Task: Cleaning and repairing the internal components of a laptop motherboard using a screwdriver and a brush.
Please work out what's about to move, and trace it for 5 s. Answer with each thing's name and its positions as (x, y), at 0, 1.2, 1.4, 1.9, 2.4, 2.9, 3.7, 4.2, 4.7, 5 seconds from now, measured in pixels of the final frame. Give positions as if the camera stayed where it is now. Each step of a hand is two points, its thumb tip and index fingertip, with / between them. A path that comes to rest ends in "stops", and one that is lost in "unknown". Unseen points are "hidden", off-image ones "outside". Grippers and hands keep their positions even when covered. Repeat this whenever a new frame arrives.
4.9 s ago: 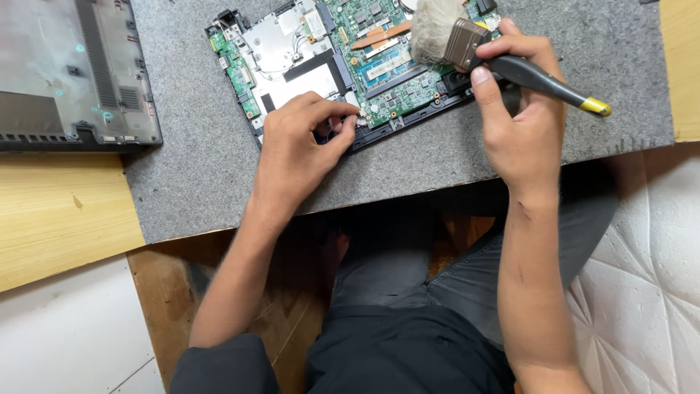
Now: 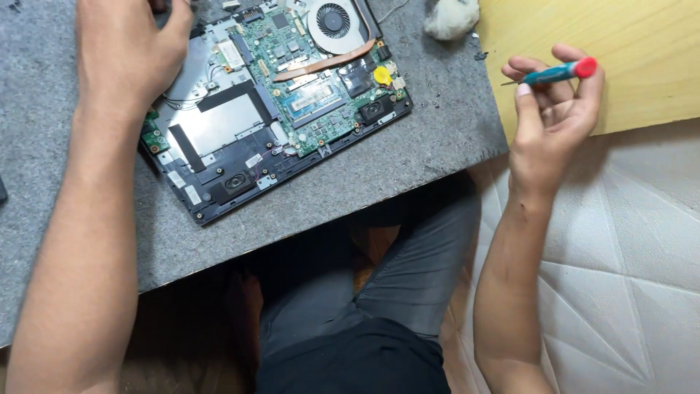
teal screwdriver with red cap: (549, 76) (508, 94) (505, 94) (480, 95) (485, 105) (432, 103) (424, 110) (420, 109) (404, 100) (418, 107)
right hand: (529, 79)/(559, 55) (503, 89)/(475, 107) (500, 86)/(474, 100) (476, 87)/(458, 98) (492, 96)/(457, 106) (433, 96)/(407, 100) (406, 108)/(392, 108) (401, 106)/(383, 109) (382, 100)/(402, 85) (416, 98)/(420, 97)

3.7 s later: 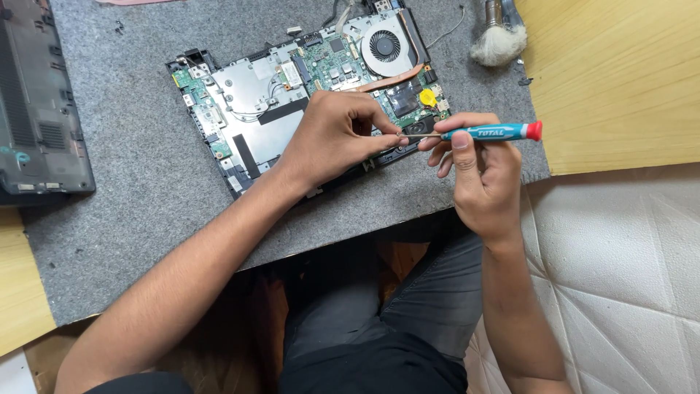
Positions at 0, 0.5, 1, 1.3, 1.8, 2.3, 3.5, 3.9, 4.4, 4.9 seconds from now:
teal screwdriver with red cap: (475, 134) (470, 133) (454, 123) (469, 131) (456, 135) (459, 130) (442, 137) (424, 134) (400, 134) (397, 138)
left hand: (409, 142)/(398, 139) (398, 140)/(399, 134) (395, 133)/(397, 129) (394, 134)/(394, 130) (389, 134)/(389, 129) (389, 133)/(390, 128) (359, 123)/(367, 86) (354, 148)/(369, 106) (382, 106)/(394, 91) (412, 128)/(423, 111)
right hand: (458, 131)/(442, 130) (452, 129)/(433, 130) (434, 122)/(453, 109) (469, 122)/(471, 122) (435, 131)/(451, 129) (458, 127)/(447, 125) (451, 121)/(443, 131) (425, 120)/(425, 128) (387, 132)/(403, 132) (391, 139)/(402, 135)

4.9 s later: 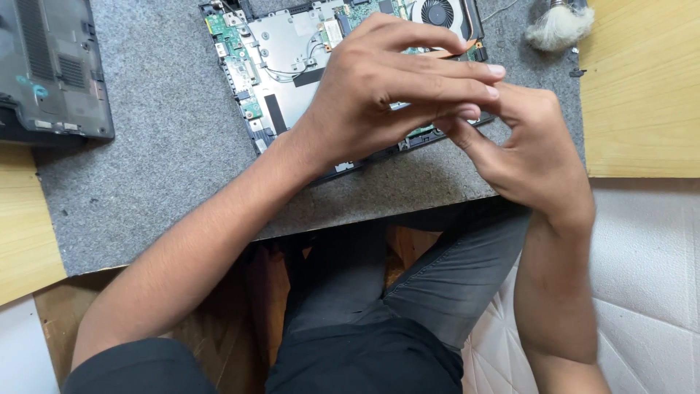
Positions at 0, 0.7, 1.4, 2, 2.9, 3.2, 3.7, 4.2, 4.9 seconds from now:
teal screwdriver with red cap: (451, 116) (445, 113) (442, 108) (454, 118) (444, 125) (444, 108) (427, 107) (421, 106) (418, 113)
left hand: (474, 105)/(495, 86) (472, 95)/(493, 87) (470, 94)/(491, 85) (481, 98)/(499, 100) (479, 101)/(498, 109) (484, 98)/(496, 90) (463, 88)/(474, 79) (459, 83)/(474, 83) (464, 104)/(474, 95)
right hand: (439, 117)/(453, 114) (432, 105)/(452, 91) (428, 108)/(450, 98) (448, 118)/(462, 107) (429, 121)/(450, 84) (436, 101)/(464, 106) (417, 98)/(438, 80) (406, 101)/(440, 76) (404, 101)/(453, 86)

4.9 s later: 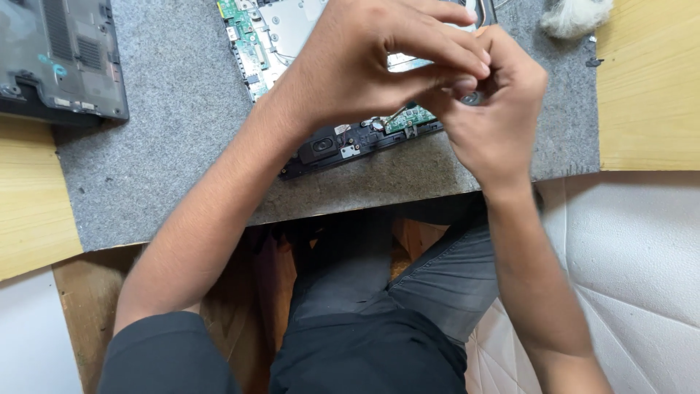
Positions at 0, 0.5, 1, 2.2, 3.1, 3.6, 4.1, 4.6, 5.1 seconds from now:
teal screwdriver with red cap: (427, 96) (424, 99) (431, 97) (654, 130) (633, 105) (627, 93) (590, 94) (528, 95) (559, 83)
left hand: (473, 85)/(483, 76) (468, 86)/(479, 71) (479, 78)/(488, 83) (449, 91)/(442, 89) (423, 71)/(413, 72) (423, 73)/(416, 71) (437, 97)/(439, 80) (440, 107)/(441, 90) (450, 76)/(461, 15)
right hand: (413, 85)/(463, 69) (411, 102)/(408, 82) (422, 84)/(457, 72) (664, 121)/(676, 123) (649, 92)/(655, 96) (637, 84)/(644, 84) (618, 86)/(618, 80) (548, 88)/(547, 84) (579, 77)/(577, 76)

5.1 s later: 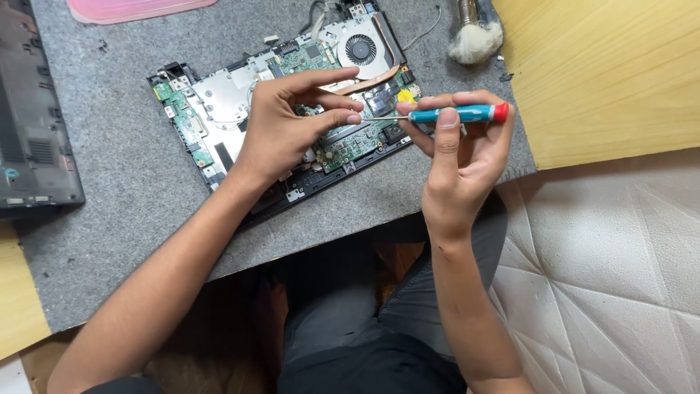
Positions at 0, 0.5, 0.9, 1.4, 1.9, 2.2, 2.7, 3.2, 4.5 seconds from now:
teal screwdriver with red cap: (437, 115) (437, 114) (441, 120) (442, 132) (437, 136) (430, 129) (431, 123) (435, 119) (407, 130)
left hand: (361, 118)/(355, 68) (365, 126)/(362, 107) (367, 133)/(359, 126) (370, 143)/(362, 135) (370, 148)/(364, 140) (368, 139)/(361, 133) (362, 128)/(354, 121) (351, 109)/(348, 114) (341, 90)/(346, 115)
right hand: (448, 108)/(452, 106) (450, 107)/(459, 100) (453, 115)/(464, 108) (451, 127)/(465, 120) (437, 134)/(458, 124) (429, 129)/(444, 118) (441, 120)/(453, 112) (444, 119)/(457, 113) (411, 131)/(425, 126)

